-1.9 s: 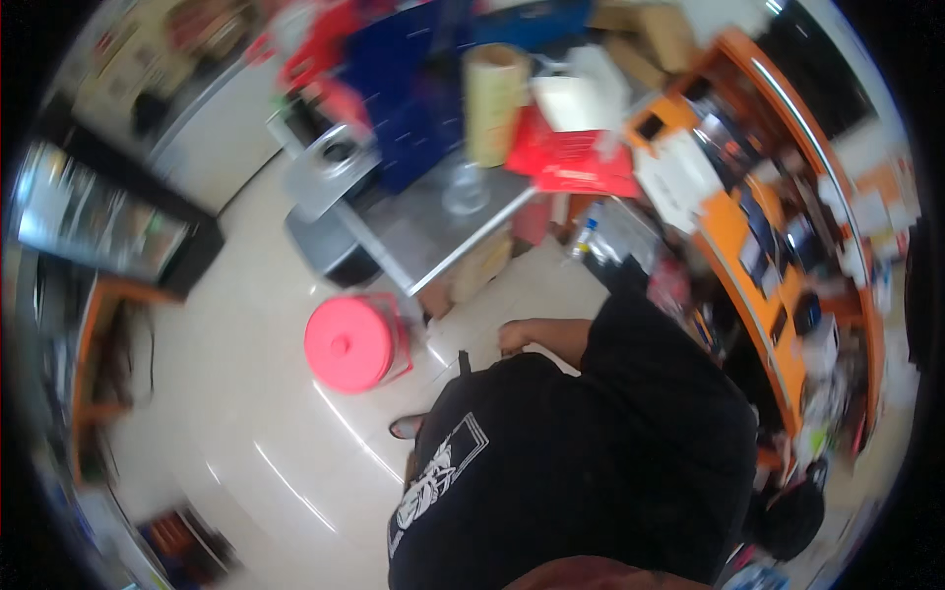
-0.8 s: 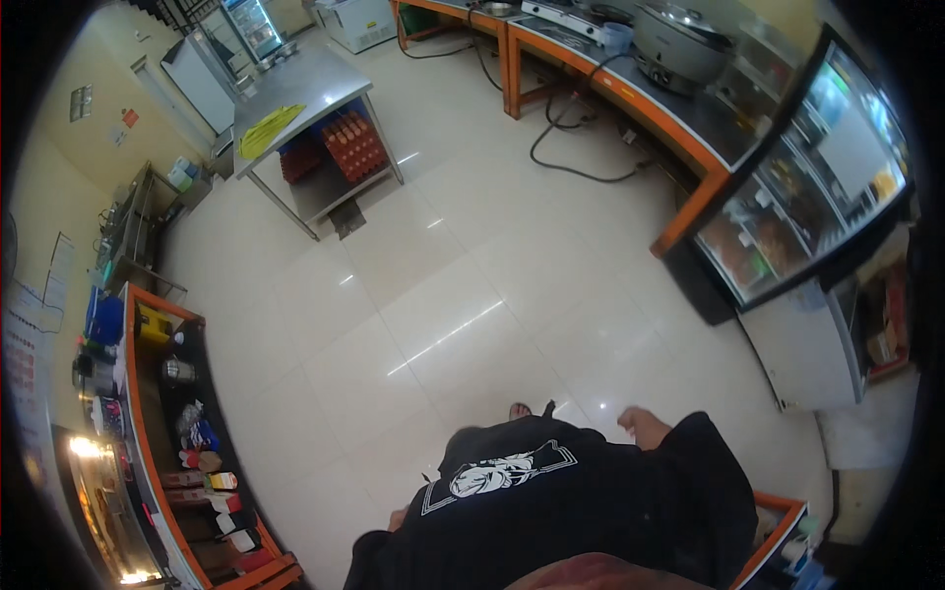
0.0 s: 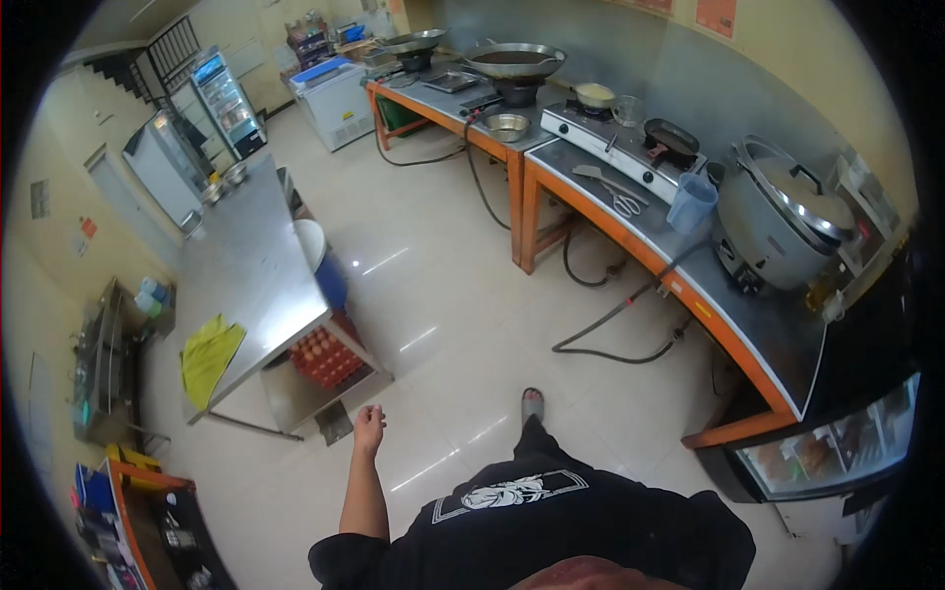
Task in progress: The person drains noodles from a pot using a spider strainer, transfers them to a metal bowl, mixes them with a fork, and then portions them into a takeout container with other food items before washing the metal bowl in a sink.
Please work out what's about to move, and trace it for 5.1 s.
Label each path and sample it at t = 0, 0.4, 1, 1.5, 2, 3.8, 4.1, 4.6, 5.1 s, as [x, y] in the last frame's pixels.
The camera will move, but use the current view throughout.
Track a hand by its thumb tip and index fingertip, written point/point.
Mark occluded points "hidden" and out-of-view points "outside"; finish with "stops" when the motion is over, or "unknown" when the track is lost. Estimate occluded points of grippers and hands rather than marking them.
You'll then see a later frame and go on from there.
wire spider strainer: [626, 115] [626, 115] [626, 115] [626, 115] [623, 117] [587, 81] stops
metal fork: hidden [567, 173] [567, 173] [560, 175] hidden hidden hidden [592, 90] hidden
left hand: [381, 408]/[382, 414] [424, 412]/[421, 426] [396, 218]/[394, 228] [470, 178]/[466, 189] [615, 160]/[608, 156] [561, 94]/[562, 93] [574, 87]/[569, 89] stops
right hand: [617, 494]/[620, 502] [582, 284]/[587, 288] [562, 147]/[566, 146] [560, 184]/[568, 185] [559, 177]/[562, 177] [614, 110]/[613, 111] [609, 103]/[610, 106] [605, 96]/[606, 96] [605, 103]/[606, 106]

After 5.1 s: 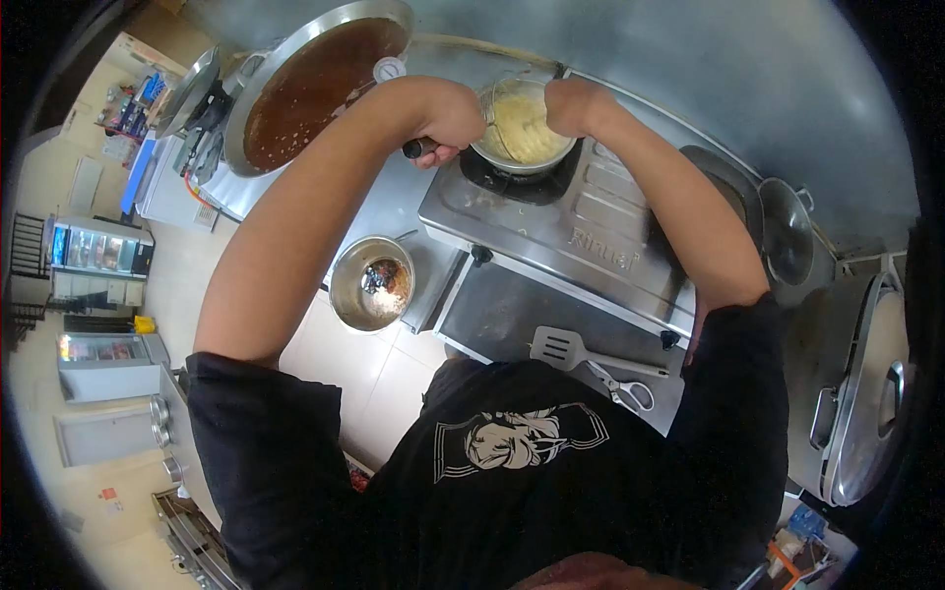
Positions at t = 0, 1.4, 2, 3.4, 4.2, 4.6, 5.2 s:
metal fork: hidden hidden hidden [531, 82] [536, 99] [553, 87] [562, 107]
left hand: [466, 144]/[453, 153] [449, 138]/[441, 148] [452, 124]/[445, 140] [450, 107]/[444, 130] [437, 145]/[444, 164] [433, 132]/[436, 151] [424, 124]/[424, 148]
right hand: [560, 117]/[560, 115] [569, 103]/[573, 102] [531, 101]/[532, 94] [556, 83]/[554, 79] [556, 96]/[548, 92] [580, 86]/[577, 80] [579, 100]/[571, 99]

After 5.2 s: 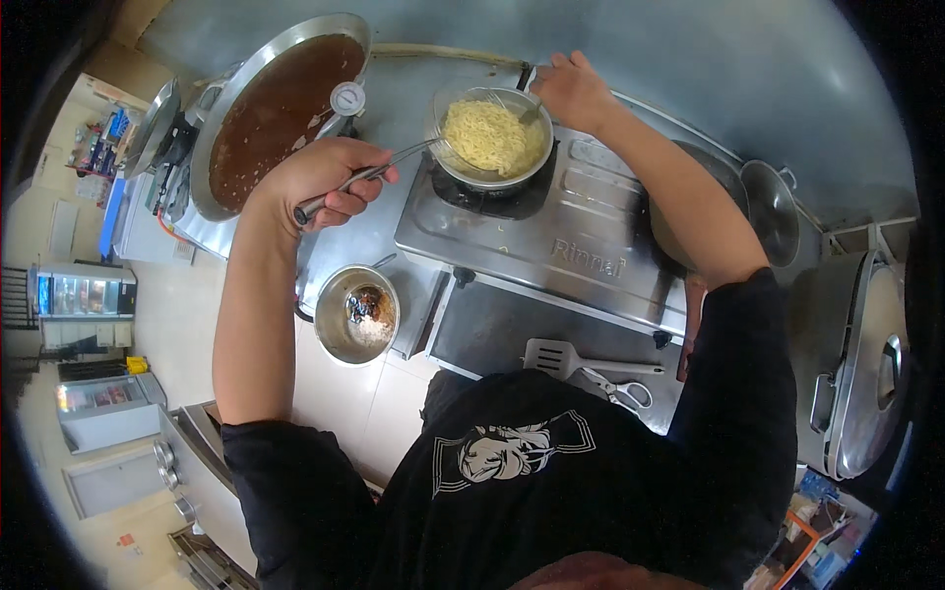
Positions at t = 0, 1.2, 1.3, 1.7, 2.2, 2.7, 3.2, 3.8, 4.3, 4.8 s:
wire spider strainer: [472, 130] [458, 123] [451, 125] [447, 125] [446, 122] [449, 127] [441, 125] [466, 129] [460, 136] [447, 124]
metal fork: [533, 109] [471, 65] [503, 50] [542, 85] [526, 127] [451, 81] [537, 80] [560, 120] [577, 154] [532, 140]
yellow noodles: [484, 134] [479, 131] [475, 133] [469, 131] [467, 130] [478, 131] [475, 116] [488, 120] [483, 121] [477, 102]
left hand: [385, 152]/[388, 178] [361, 185]/[376, 203] [359, 189]/[373, 208] [346, 206]/[363, 226] [351, 196]/[367, 215] [360, 210]/[377, 226] [377, 236]/[397, 247] [406, 235]/[427, 244] [415, 236]/[437, 243] [412, 223]/[433, 233]
right hand: [550, 100]/[541, 100] [502, 46]/[495, 35] [541, 28]/[537, 20] [566, 77]/[561, 72] [551, 112]/[547, 111] [461, 42]/[453, 43] [578, 86]/[576, 80] [535, 94]/[538, 92] [594, 157]/[610, 166] [574, 172]/[574, 167]

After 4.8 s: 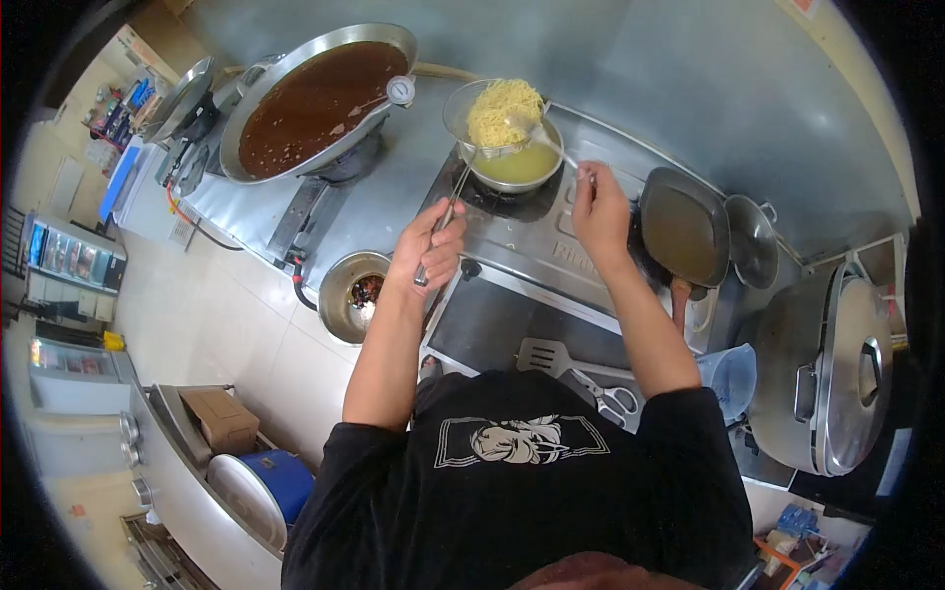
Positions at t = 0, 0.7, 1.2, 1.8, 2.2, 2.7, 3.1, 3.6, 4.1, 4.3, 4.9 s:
wire spider strainer: [484, 119] [495, 107] [487, 110] [369, 188] [297, 281] [325, 304] [339, 305] [353, 301] [342, 235] [450, 153] [495, 135]
metal fork: [549, 145] [550, 142] [547, 146] [553, 262] [437, 308] [428, 298] [428, 300] [378, 289] [561, 196] [596, 133] [536, 111]
yellow noodles: [503, 114] [508, 98] [508, 98] [442, 161] [329, 272] [355, 293] [367, 299] stops
left hand: [440, 200]/[459, 208] [442, 183]/[463, 190] [447, 179]/[462, 189] [334, 287]/[346, 300] [267, 359]/[277, 374] [299, 372]/[295, 374] [308, 397]/[305, 392] [333, 395]/[327, 391] [333, 377]/[340, 377] [388, 296]/[387, 293] [476, 196]/[464, 201]
right hand: [581, 173]/[581, 170] [577, 170]/[579, 168] [580, 170]/[583, 169] [565, 284]/[563, 290] [458, 330]/[459, 332] [440, 316]/[447, 313] [445, 317]/[450, 312] [391, 296]/[398, 289] [570, 194]/[575, 194] [630, 143]/[637, 144] [568, 134]/[563, 121]

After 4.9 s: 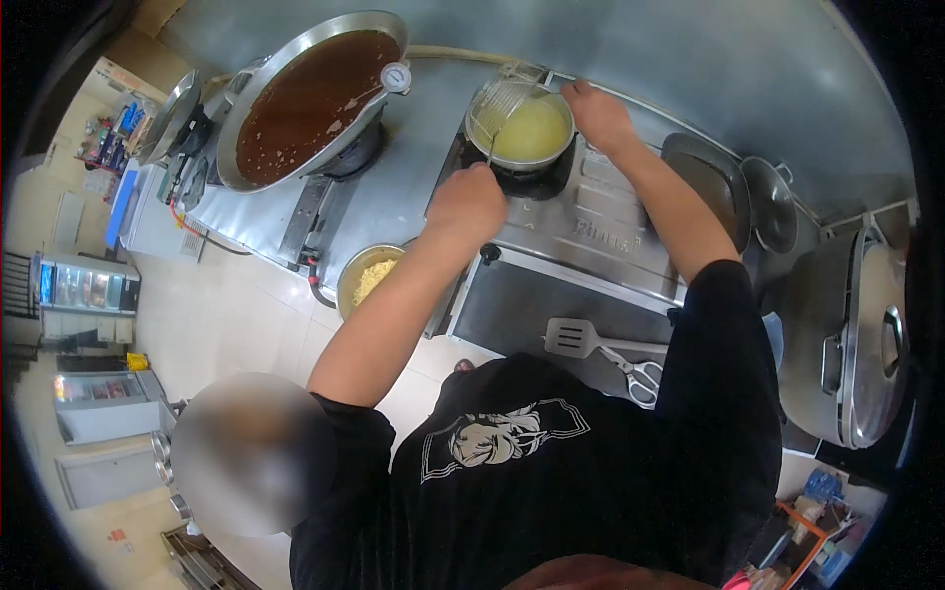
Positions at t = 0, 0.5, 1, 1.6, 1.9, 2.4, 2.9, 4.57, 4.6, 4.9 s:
wire spider strainer: [505, 115] [516, 119] [529, 116] [513, 96] [499, 91] [494, 87] [482, 97] [391, 292] [392, 294] [383, 292]
metal fork: [543, 86] [561, 80] [579, 74] [590, 54] [604, 69] [567, 103] [586, 98] [384, 282] [387, 277] [432, 229]
left hand: [491, 181]/[479, 187] [491, 140]/[480, 158] [462, 126]/[469, 149] [414, 137]/[432, 157] [404, 140]/[422, 160] [412, 155]/[430, 171] [421, 166]/[435, 179] [374, 383]/[366, 376] [373, 383]/[366, 376] [366, 382]/[360, 374]
right hand: [580, 107]/[573, 93] [581, 112]/[582, 106] [615, 70]/[615, 70] [628, 54]/[632, 57] [627, 69]/[630, 73] [603, 113]/[605, 111] [618, 125]/[620, 125] [410, 270]/[416, 267] [412, 274]/[417, 271] [453, 264]/[459, 266]

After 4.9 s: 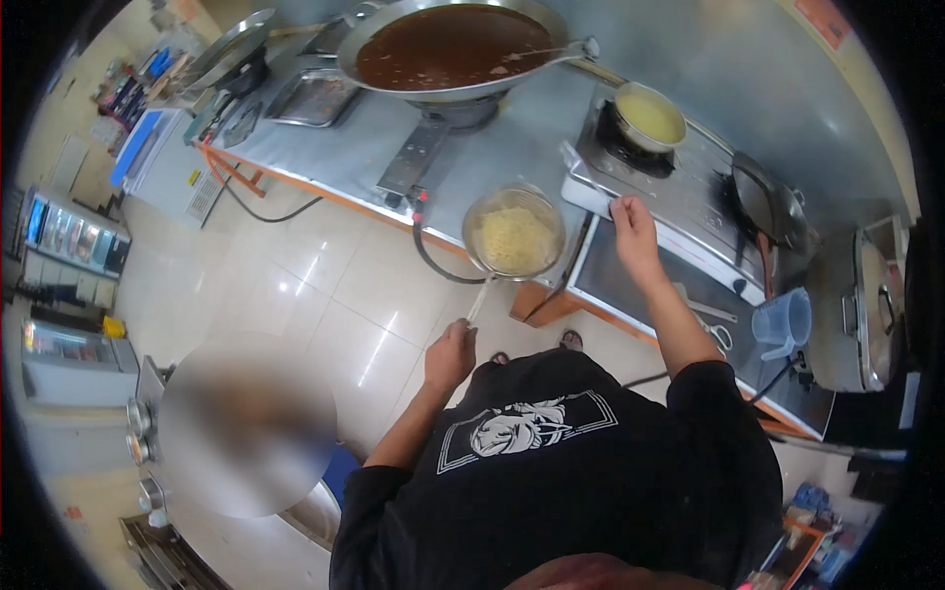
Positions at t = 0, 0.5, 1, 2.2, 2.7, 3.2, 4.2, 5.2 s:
wire spider strainer: [511, 236] [480, 223] [471, 249] [453, 237] [417, 230] [694, 97] [648, 118] [648, 118]
metal fork: [589, 176] [675, 108] [643, 128] [641, 51] [544, 196] [619, 270] [607, 274] [571, 260]
metal mixing bowl: [515, 235] [515, 235] [515, 235] [515, 235] [515, 235] [515, 235] [515, 235] [529, 273]
yellow noodles: [515, 240] [515, 240] [515, 240] [515, 240] [515, 240] [515, 240] [515, 240] [529, 275]
left hand: [473, 335]/[464, 327] [481, 346]/[477, 344] [518, 369]/[515, 373] [507, 354]/[507, 355] [472, 357]/[474, 356] [663, 177]/[669, 192] [604, 127]/[609, 146] [484, 281]/[488, 281]
right hand: [608, 207]/[606, 213] [694, 108]/[692, 104] [657, 116]/[654, 117] [669, 42]/[675, 49] [570, 194]/[569, 189] [641, 270]/[641, 271] [626, 280]/[624, 285] [589, 262]/[593, 259]

